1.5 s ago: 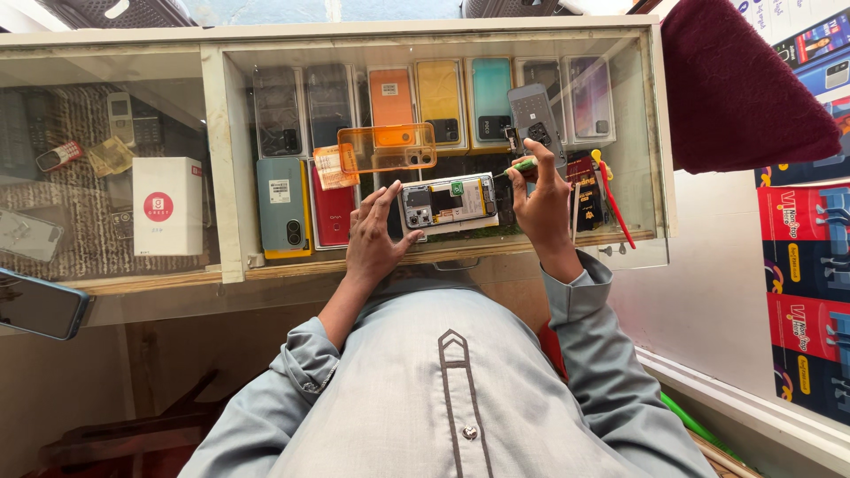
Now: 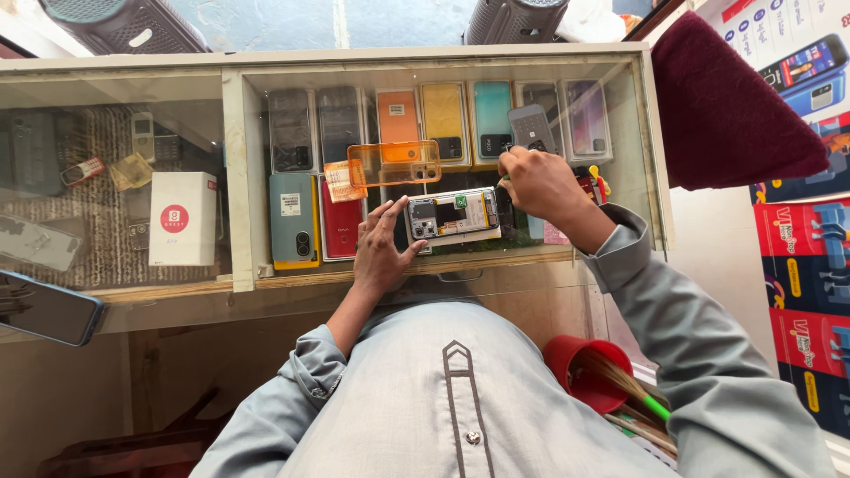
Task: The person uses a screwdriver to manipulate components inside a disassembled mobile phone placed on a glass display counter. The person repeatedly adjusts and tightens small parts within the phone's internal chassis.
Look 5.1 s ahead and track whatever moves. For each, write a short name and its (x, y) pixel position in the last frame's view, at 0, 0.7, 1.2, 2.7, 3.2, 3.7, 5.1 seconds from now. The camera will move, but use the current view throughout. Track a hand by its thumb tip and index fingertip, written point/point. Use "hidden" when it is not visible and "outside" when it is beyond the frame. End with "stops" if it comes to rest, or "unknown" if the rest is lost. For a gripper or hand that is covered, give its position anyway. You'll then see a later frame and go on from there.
green-handled screwdriver: (506, 177) (505, 179) (495, 188) (495, 191) (503, 187) (493, 223) (526, 206)
left hand: (427, 246)/(402, 197) (426, 246)/(401, 201) (393, 217)/(389, 210) (390, 196)/(388, 192) (398, 215)/(400, 209) (417, 221)/(414, 218) (420, 246)/(398, 200)
right hand: (499, 184)/(508, 176) (494, 187)/(510, 177) (486, 186)/(508, 181) (493, 189)/(507, 186) (496, 188)/(504, 183) (488, 227)/(490, 215) (519, 202)/(527, 199)

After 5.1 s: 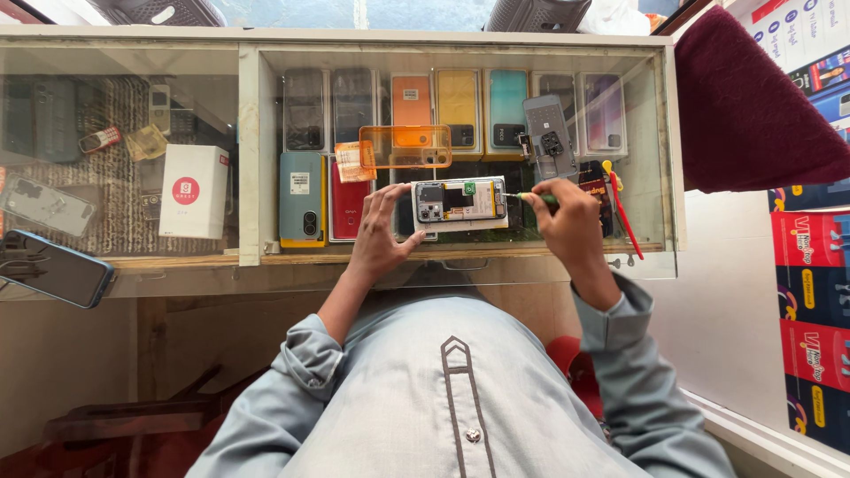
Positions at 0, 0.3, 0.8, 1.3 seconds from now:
green-handled screwdriver: (534, 198) (523, 181) (514, 180) (512, 181)
right hand: (527, 193)/(536, 190) (513, 180)/(526, 178) (504, 180)/(515, 176) (503, 183)/(512, 175)

